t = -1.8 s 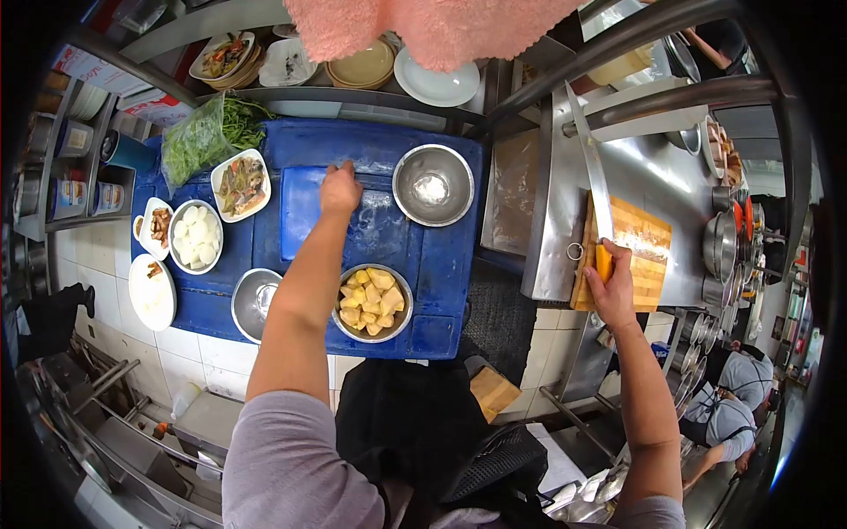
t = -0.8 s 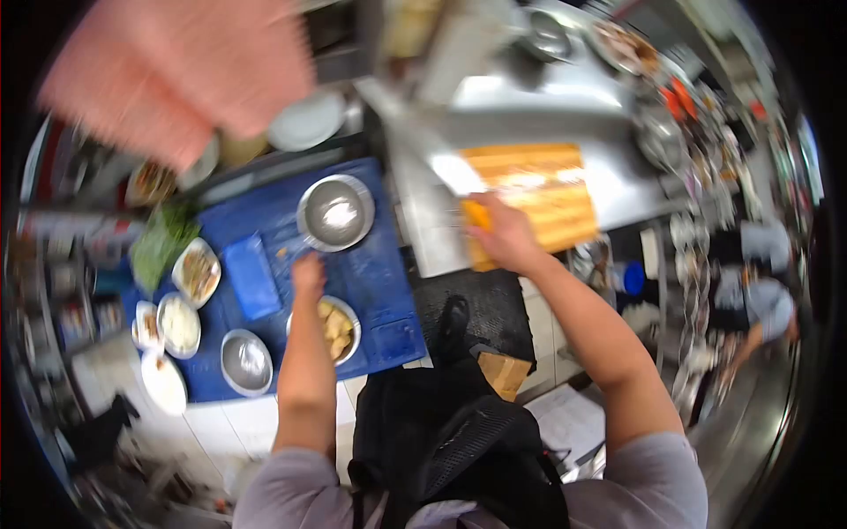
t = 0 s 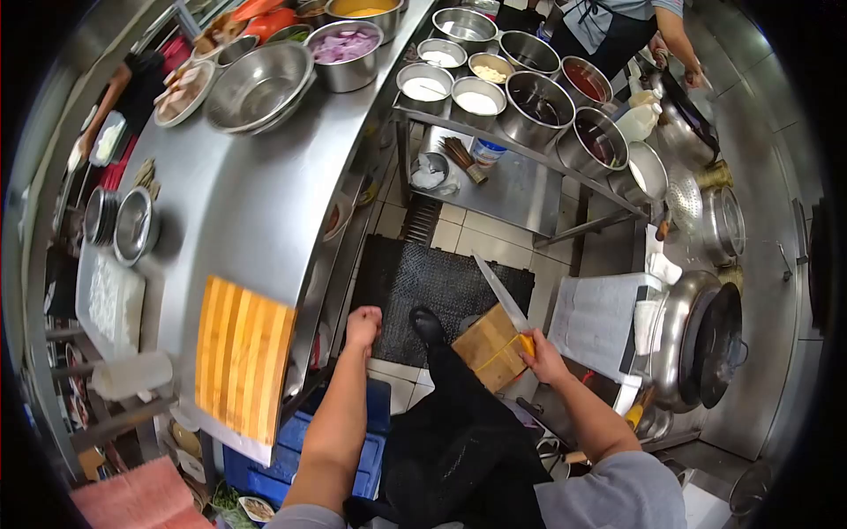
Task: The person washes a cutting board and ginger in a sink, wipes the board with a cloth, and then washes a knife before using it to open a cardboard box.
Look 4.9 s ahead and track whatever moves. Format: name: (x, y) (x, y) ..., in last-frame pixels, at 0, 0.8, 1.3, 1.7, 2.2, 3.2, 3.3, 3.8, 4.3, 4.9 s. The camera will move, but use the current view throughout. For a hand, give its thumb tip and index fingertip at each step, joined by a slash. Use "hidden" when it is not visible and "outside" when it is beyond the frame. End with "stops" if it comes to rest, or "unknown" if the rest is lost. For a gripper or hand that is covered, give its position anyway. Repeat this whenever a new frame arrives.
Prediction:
knife with yellow-orange handle: (507, 304) (469, 226) (279, 374) (272, 491) outside outside outside outside outside outside
left hand: (379, 310)/(381, 309) (405, 297)/(404, 289) (310, 483)/(302, 473) outside outside outside outside outside outside outside
right hand: (521, 350)/(525, 330) (519, 270)/(512, 246) (354, 365)/(311, 353) (298, 480)/(262, 481) outside outside outside outside outside outside

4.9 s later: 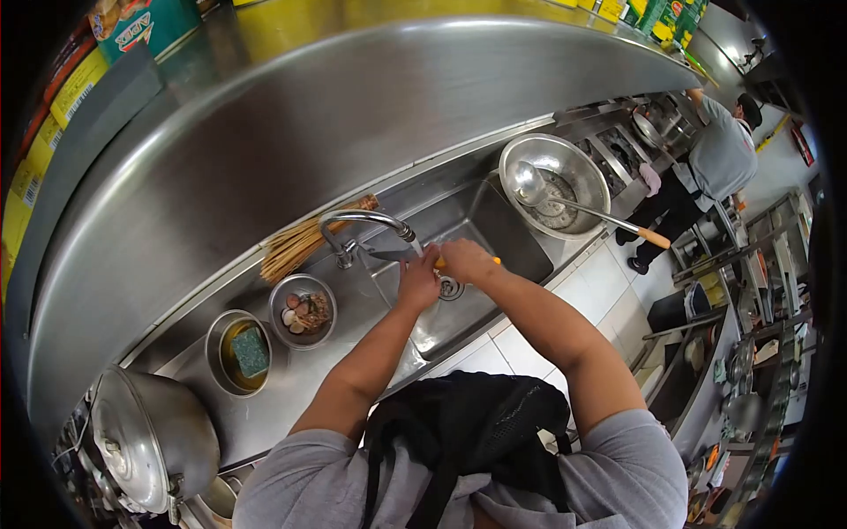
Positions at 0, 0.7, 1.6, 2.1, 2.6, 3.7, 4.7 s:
knife with yellow-orange handle: (426, 258) (477, 269) (460, 268) (459, 290) (462, 306) (465, 343) (277, 498)
left hand: (433, 274)/(434, 245) (438, 267)/(446, 241) (418, 263)/(420, 239) (472, 247)/(475, 242) (431, 233)/(432, 231) (367, 260)/(366, 251) outside
right hand: (442, 269)/(450, 257) (495, 279)/(503, 271) (479, 277)/(486, 279) (463, 274)/(454, 283) (484, 307)/(474, 309) (484, 361)/(481, 355) (298, 486)/(292, 484)

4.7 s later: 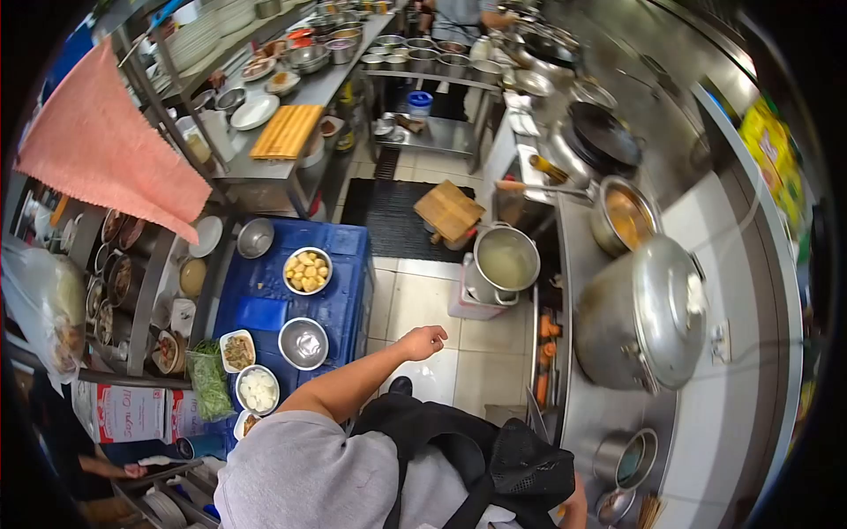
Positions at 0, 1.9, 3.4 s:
knife with yellow-orange handle: (537, 421) (279, 263) hidden
left hand: (440, 342)/(443, 335) (284, 257)/(279, 262) (426, 172)/(425, 173)
right hand: (551, 472)/(554, 467) (467, 157)/(461, 158) (477, 212)/(482, 223)

